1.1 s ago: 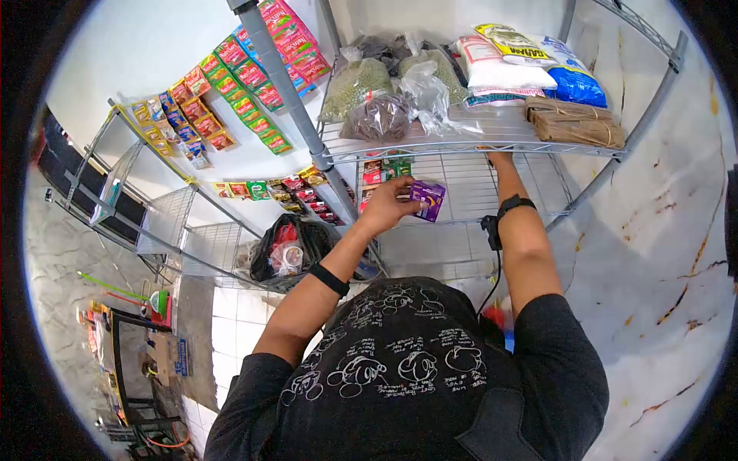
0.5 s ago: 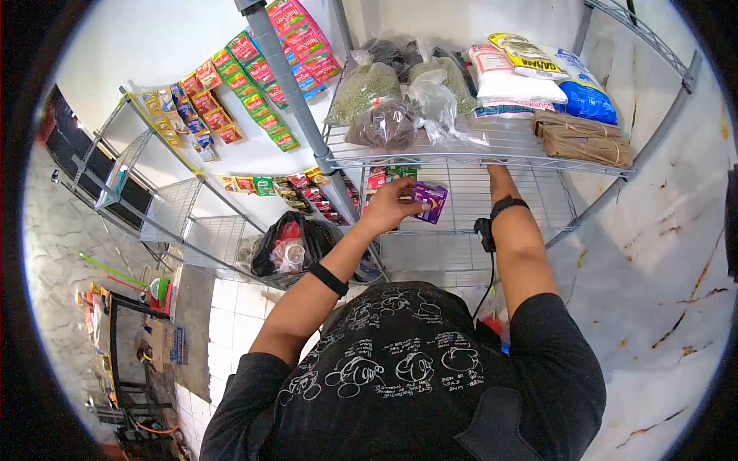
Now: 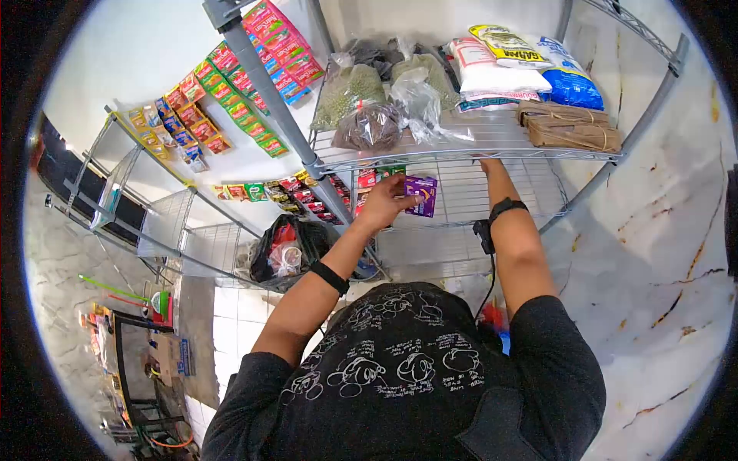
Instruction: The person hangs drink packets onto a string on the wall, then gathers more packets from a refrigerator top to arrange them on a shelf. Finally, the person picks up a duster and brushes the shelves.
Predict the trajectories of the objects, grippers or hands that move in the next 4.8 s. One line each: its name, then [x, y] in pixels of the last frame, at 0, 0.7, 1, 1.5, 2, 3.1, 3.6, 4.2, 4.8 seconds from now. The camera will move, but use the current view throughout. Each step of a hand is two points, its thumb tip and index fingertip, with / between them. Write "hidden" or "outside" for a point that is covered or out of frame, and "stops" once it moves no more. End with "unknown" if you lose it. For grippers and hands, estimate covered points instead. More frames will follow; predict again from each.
small purple box: [421, 196] [419, 194] [422, 194] [432, 185] [493, 155] hidden hidden hidden hidden
small green sachet: hidden hidden hidden hidden hidden hidden [444, 218] [350, 277] [399, 184]
left hand: [423, 201]/[413, 181] [420, 198]/[405, 176] [422, 198]/[409, 176] [434, 188]/[428, 175] [458, 199]/[456, 184] [435, 202]/[439, 190] [441, 210]/[441, 196] [351, 285]/[360, 272] [331, 266]/[343, 260]
right hand: [458, 146]/[464, 141] [458, 151]/[464, 146] [458, 152]/[463, 147] [459, 171]/[460, 173] [499, 149]/[504, 140] [497, 126]/[502, 119] [442, 186]/[436, 178] [361, 277]/[364, 277] [404, 192]/[410, 189]

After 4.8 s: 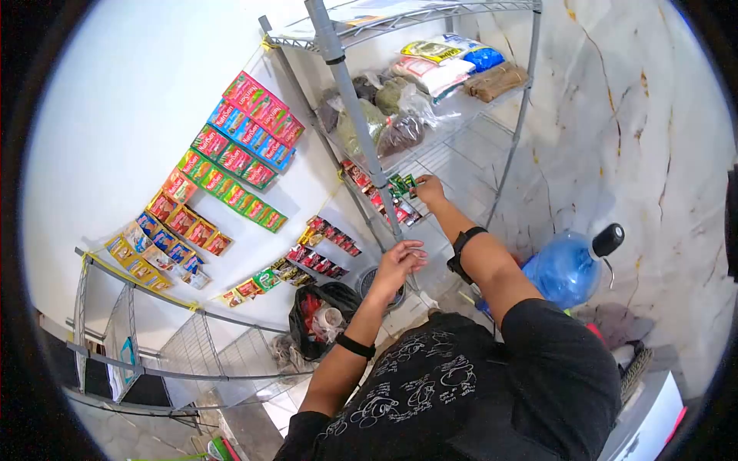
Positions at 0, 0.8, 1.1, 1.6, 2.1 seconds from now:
left hand: [417, 254]/[421, 245] [401, 262]/[410, 259] [406, 321]/[431, 326] [468, 410]/[492, 395] outside
right hand: [413, 189]/[415, 185] [418, 210]/[418, 204] [384, 344]/[390, 321] [470, 412]/[482, 402] outside

